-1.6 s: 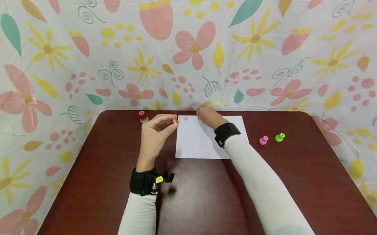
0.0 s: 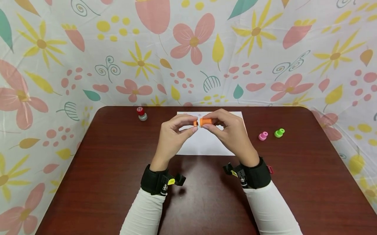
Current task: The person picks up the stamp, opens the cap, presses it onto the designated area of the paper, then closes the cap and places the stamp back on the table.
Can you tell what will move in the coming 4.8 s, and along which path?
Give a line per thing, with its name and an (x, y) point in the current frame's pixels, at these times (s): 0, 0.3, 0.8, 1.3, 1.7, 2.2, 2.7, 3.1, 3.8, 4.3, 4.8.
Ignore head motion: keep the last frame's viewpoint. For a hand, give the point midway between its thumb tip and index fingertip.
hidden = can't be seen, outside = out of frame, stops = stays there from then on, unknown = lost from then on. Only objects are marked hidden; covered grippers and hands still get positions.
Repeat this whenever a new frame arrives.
orange stamp: (206, 121) (203, 122) (202, 121) (197, 121) (199, 122) (188, 121) (170, 114) (167, 114) stops
orange stamp cap: (195, 123) (197, 123) (195, 121) (192, 120) (194, 124) (183, 122) hidden hidden hidden hidden hidden
left hand: (203, 124) (204, 123) (203, 121) (200, 121) (204, 123) (193, 121) (176, 115) (174, 115) (175, 114) (176, 113) (183, 122)
right hand: (209, 124) (207, 124) (205, 122) (204, 121) (205, 123) (206, 122) (216, 119) (218, 123) (229, 122) (254, 118) (262, 128)

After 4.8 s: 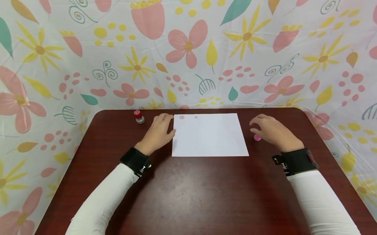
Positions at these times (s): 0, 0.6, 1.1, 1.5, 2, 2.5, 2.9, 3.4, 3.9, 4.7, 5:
pink stamp: (257, 137) (257, 135) (256, 136) (257, 135) (248, 128) (225, 123) (215, 123) (206, 128) (204, 130) (211, 123) (214, 117)
pink stamp cap: (257, 138) hidden hidden hidden (245, 128) (221, 124) (210, 123) (201, 127) (198, 130) (184, 123) (177, 120)
left hand: (179, 124) (191, 144) (191, 149) (191, 149) (193, 142) (199, 128) (205, 124) (208, 125) (207, 128) (194, 123) (186, 121)
right hand: (256, 128) (258, 136) (260, 137) (260, 137) (251, 129) (229, 126) (219, 126) (212, 130) (209, 133) (216, 125) (219, 119)

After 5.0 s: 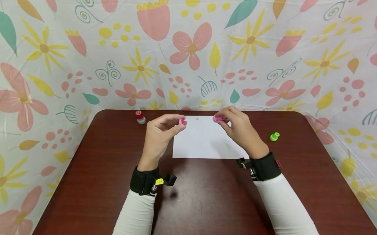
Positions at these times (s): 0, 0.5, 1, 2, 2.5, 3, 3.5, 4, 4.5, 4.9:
pink stamp: (218, 119) (217, 111) (214, 113) (211, 115) (210, 117) (210, 117) (210, 115) (211, 114) (211, 112) (215, 109)
left hand: (190, 122) (185, 120) (184, 121) (184, 120) (185, 120) (187, 121) (187, 122) stops
right hand: (221, 121) (221, 113) (218, 114) (217, 115) (216, 115) (218, 116) (216, 116) (216, 116) (216, 112) (218, 110)

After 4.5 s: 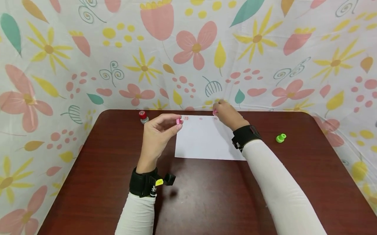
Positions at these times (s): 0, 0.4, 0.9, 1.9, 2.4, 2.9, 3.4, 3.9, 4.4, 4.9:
pink stamp: (216, 112) (219, 110) (222, 117) (208, 132) (206, 133) (203, 132) (196, 133) (167, 131) (147, 132) (143, 134)
pink stamp cap: (178, 121) (180, 122) (188, 125) (200, 131) (199, 132) (197, 132) (191, 134) (164, 132) hidden hidden
left hand: (186, 121) (188, 122) (196, 126) (208, 131) (209, 132) (208, 133) (203, 132) (174, 132) (154, 133) (150, 134)
right hand: (220, 112) (222, 111) (226, 119) (212, 134) (211, 135) (211, 133) (207, 136) (216, 130) (231, 131) (248, 127)

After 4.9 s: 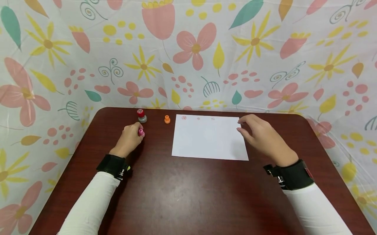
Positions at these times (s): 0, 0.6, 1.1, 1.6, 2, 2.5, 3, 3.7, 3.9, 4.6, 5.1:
green stamp: (275, 139) (275, 139) (275, 139) (275, 139) (277, 139) (275, 137) (262, 127) (241, 122) (236, 123) (223, 128) (222, 130)
green stamp cap: (273, 141) (273, 141) (273, 141) (273, 141) (275, 141) (273, 138) (259, 129) (236, 122) (231, 124) (216, 128) (215, 129)
left hand: (148, 132) (148, 130) (160, 128) (177, 136) (184, 141) (188, 142) (192, 136) (205, 125) (209, 124) (221, 128) (220, 129)
right hand: (245, 127) (259, 120) (277, 125) (279, 135) (279, 139) (279, 137) (264, 129) (243, 124) (238, 125) (224, 131) (223, 131)

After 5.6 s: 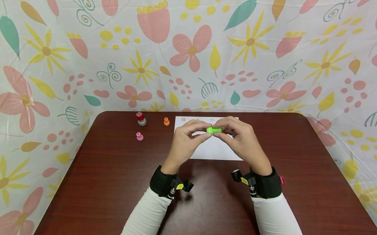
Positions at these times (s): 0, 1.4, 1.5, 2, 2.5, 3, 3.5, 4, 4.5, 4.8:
green stamp: (215, 131) (226, 121) (227, 119) (230, 112) (230, 112) (230, 115) (228, 117) stops
green stamp cap: (209, 131) (198, 123) (197, 123) (195, 123) stops
left hand: (217, 131) (205, 123) (205, 123) (203, 122) stops
right hand: (220, 132) (230, 123) (231, 121) (234, 113) (234, 113) (234, 116) stops

